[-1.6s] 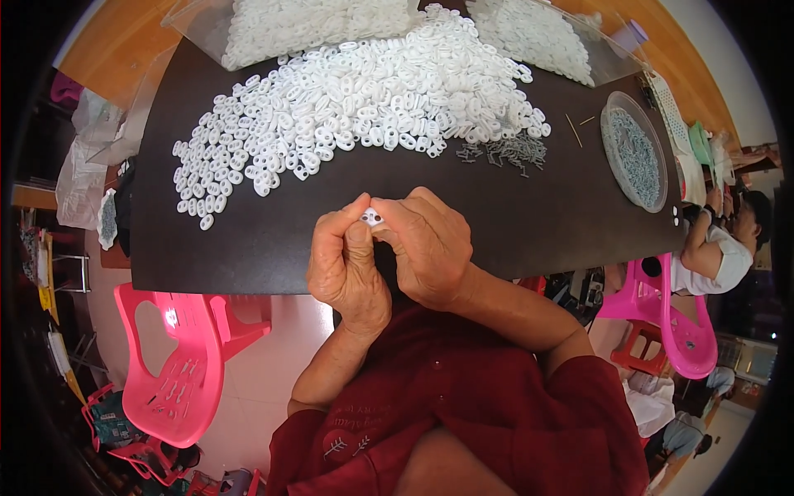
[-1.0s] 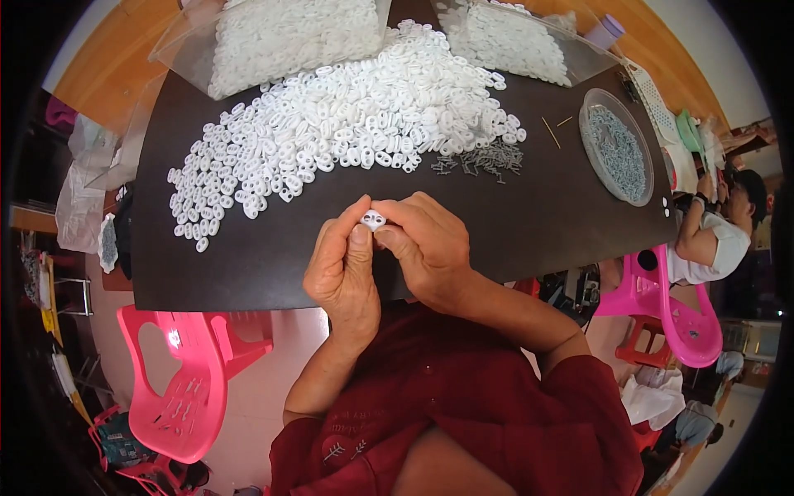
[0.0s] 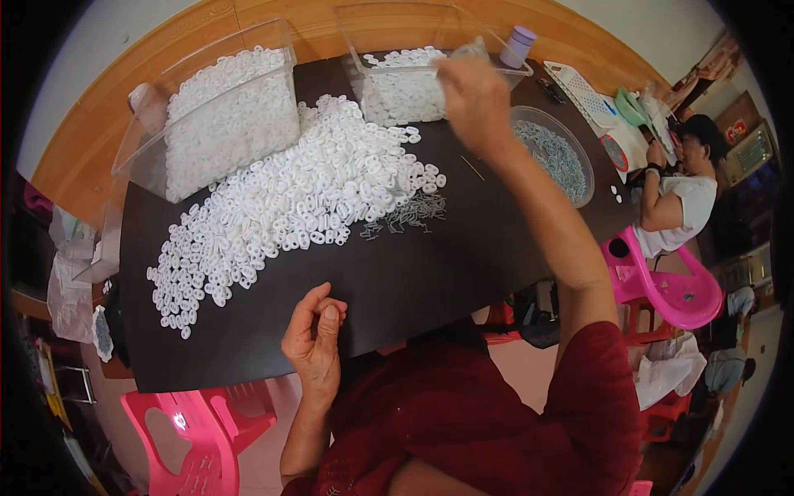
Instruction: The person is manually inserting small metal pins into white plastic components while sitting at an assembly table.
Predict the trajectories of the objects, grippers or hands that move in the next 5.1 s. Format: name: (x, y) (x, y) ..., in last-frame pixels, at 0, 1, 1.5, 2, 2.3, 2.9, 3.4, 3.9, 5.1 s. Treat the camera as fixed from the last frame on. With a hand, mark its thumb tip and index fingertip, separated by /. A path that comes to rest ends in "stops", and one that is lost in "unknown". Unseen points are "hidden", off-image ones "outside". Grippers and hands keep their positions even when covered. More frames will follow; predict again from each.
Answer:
white oval plastic piece: hidden hidden (346, 255) (352, 258) (355, 259) (353, 275) (343, 281) (337, 284) (320, 287)
left hand: (334, 306)/(327, 286) outside (356, 341)/(358, 333) (349, 260)/(344, 263) (349, 261)/(342, 260) (352, 281)/(348, 274) (338, 277)/(339, 276) (334, 283)/(338, 278) (319, 290)/(320, 280)
right hand: (450, 72)/(451, 62) (400, 208)/(392, 201) (363, 244)/(348, 245) (398, 231)/(391, 225) (433, 216)/(428, 207) (408, 235)/(406, 230) (386, 245)/(386, 241) (352, 284)/(350, 274) (340, 278)/(335, 269)

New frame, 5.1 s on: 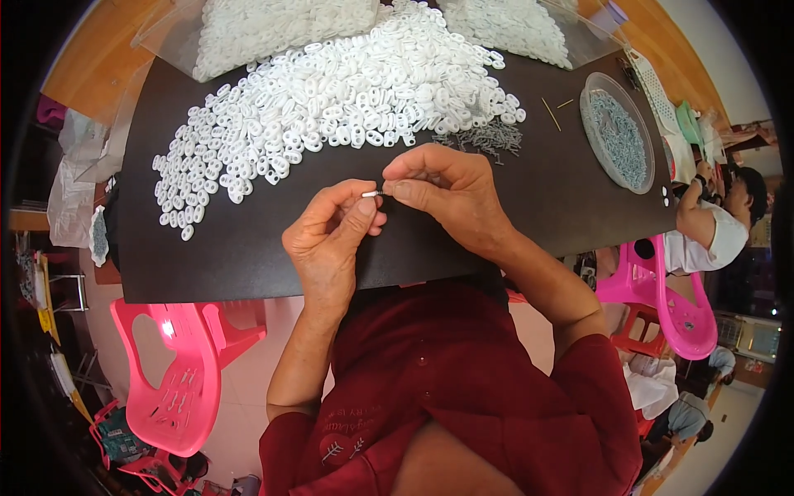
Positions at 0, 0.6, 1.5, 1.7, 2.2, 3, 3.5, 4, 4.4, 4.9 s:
white oval plastic piece: (370, 195) (364, 200) (357, 201) (355, 201) (354, 203) (351, 198) (347, 205) stops
small grey metal pin: (381, 192) (374, 200) (366, 195) (364, 196) (364, 197) (360, 191) (355, 197) (355, 204) hidden hidden
white oval plastic piece: hidden hidden hidden hidden (360, 146) (376, 171) (371, 182) (363, 192) (358, 200) (355, 198)
left hand: (368, 198)/(370, 186) (361, 200)/(359, 180) (355, 199)/(358, 196) (353, 199)/(355, 195) (352, 203)/(355, 195) (347, 198)/(348, 189) (346, 206)/(343, 189) (350, 214)/(346, 197) (351, 212)/(343, 185) (353, 208)/(353, 181)
right hand: (396, 189)/(391, 177) (386, 200)/(383, 200) (400, 178)/(396, 172) (421, 137)/(412, 125) (385, 145)/(367, 140) (386, 179)/(384, 169) (383, 182)/(378, 184) (374, 189)/(372, 194) (371, 197)/(370, 201) (365, 200)/(364, 194)

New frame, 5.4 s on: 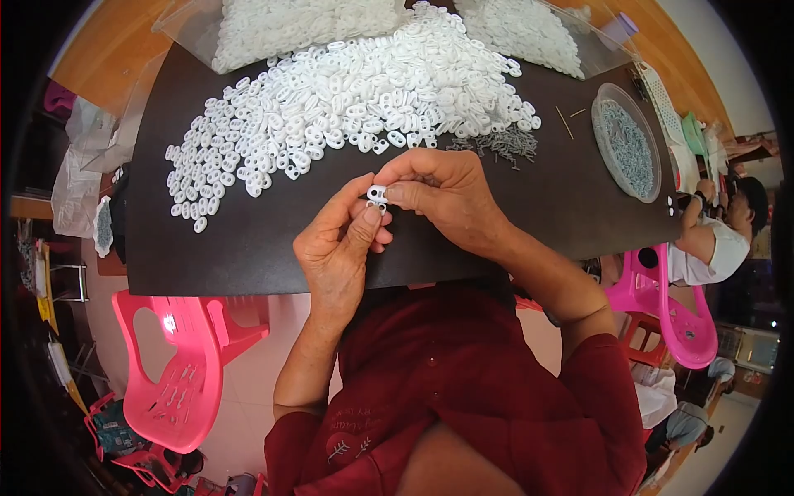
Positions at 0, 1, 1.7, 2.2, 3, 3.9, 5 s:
white oval plastic piece: (376, 206) (380, 210) (369, 217) (378, 215) (374, 221) (371, 225) (431, 209)
white oval plastic piece: (377, 193) (381, 200) (371, 209) (377, 202) (373, 214) (371, 221) (431, 205)
left hand: (375, 208)/(369, 177) (373, 206)/(371, 179) (360, 211)/(362, 190) (358, 209)/(361, 190) (354, 216)/(364, 202) (354, 233)/(357, 204) (413, 213)/(416, 187)
right hand: (389, 192)/(380, 186) (390, 216)/(385, 188) (380, 219)/(376, 191) (381, 223)/(383, 186) (380, 222)/(383, 198) (375, 227)/(378, 208) (444, 211)/(447, 188)

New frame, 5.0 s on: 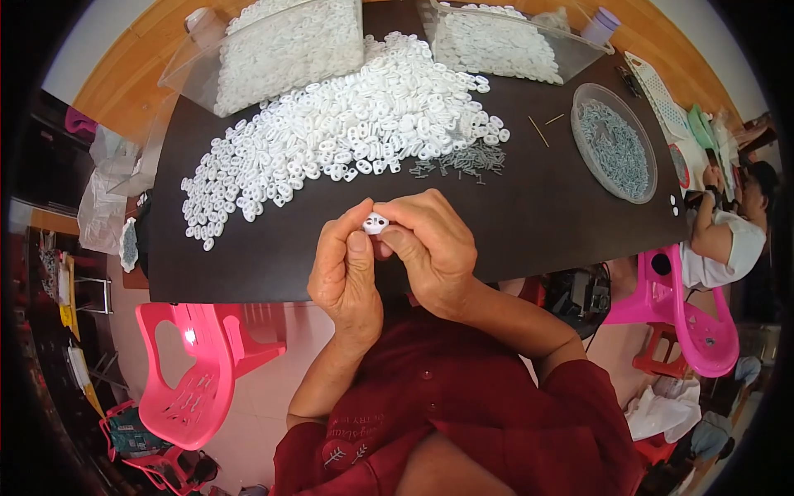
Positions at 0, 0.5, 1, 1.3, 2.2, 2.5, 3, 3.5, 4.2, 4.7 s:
white oval plastic piece: (376, 226) (420, 205) (428, 203) (421, 214) (388, 258) (374, 258) (358, 250) (369, 245) (377, 233) outside
white oval plastic piece: (376, 222) (420, 202) (428, 201) (421, 212) (388, 256) (374, 256) (358, 247) (369, 243) (377, 231) outside
left hand: (360, 230)/(363, 207) (413, 209)/(410, 183) (425, 204)/(422, 188) (411, 210)/(415, 202) (378, 251)/(349, 205) (361, 254)/(333, 211) (349, 249)/(334, 225) (360, 245)/(358, 230) (373, 241)/(362, 212) (342, 233)/(340, 215)
right hand: (389, 227)/(386, 207) (437, 209)/(429, 191) (446, 207)/(439, 185) (433, 223)/(427, 193) (386, 267)/(379, 240) (369, 269)/(368, 241) (372, 261)/(360, 233) (382, 244)/(376, 239) (391, 224)/(390, 230) outside

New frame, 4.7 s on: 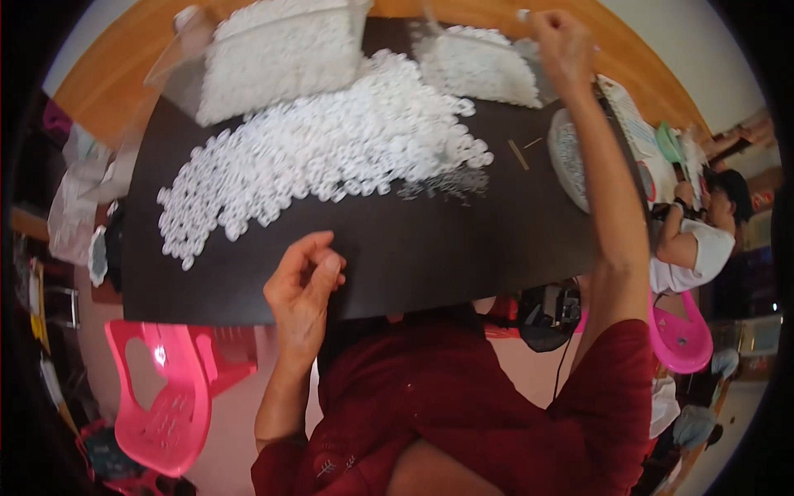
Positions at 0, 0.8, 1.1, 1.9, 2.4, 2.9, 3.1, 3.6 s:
white oval plastic piece: hidden (342, 204) (333, 212) (344, 234) (367, 246) (359, 246) (357, 253) (350, 253)
left hand: (331, 257)/(327, 239) (307, 220)/(306, 211) (322, 222)/(323, 209) (349, 239)/(345, 225) (357, 252)/(350, 241) (354, 253)/(350, 246) (360, 260)/(354, 250) (345, 254)/(346, 248)
right hand: (527, 17)/(534, 24) (367, 200)/(362, 192) (353, 211)/(352, 205) (353, 226)/(351, 232) (377, 238)/(375, 245) (372, 249)/(366, 249) (373, 256)/(367, 256) (417, 204)/(411, 196)

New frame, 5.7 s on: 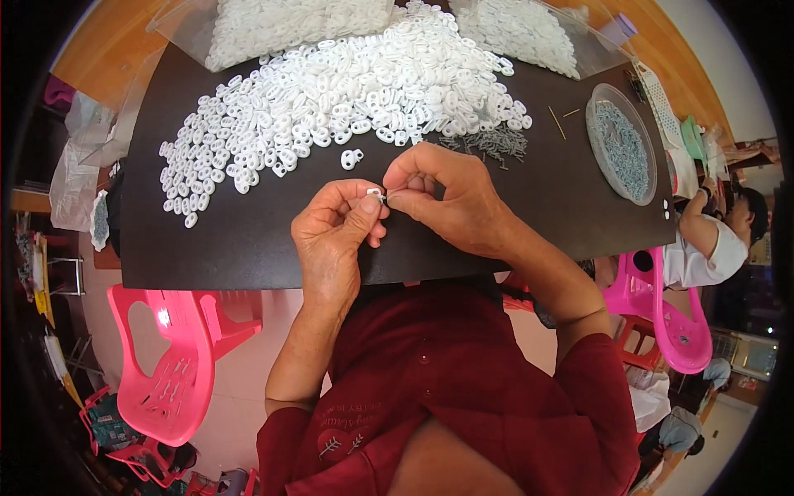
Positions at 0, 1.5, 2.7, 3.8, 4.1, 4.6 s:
white oval plastic piece: (375, 195) (360, 196) stops
small grey metal pin: (385, 196) (370, 198) stops
white oval plastic piece: hidden hidden (384, 135) (386, 176) (379, 180) (370, 185)
left hand: (373, 194)/(377, 191) (360, 196)/(365, 192) (355, 203)/(357, 187) (355, 200)/(356, 182) (361, 202)/(358, 180) (359, 204)/(352, 176)
right hand: (395, 197)/(394, 183) (381, 200)/(376, 192) (390, 143)/(396, 141) (393, 176)/(383, 166) (385, 175)/(374, 169) (377, 180)/(367, 174)

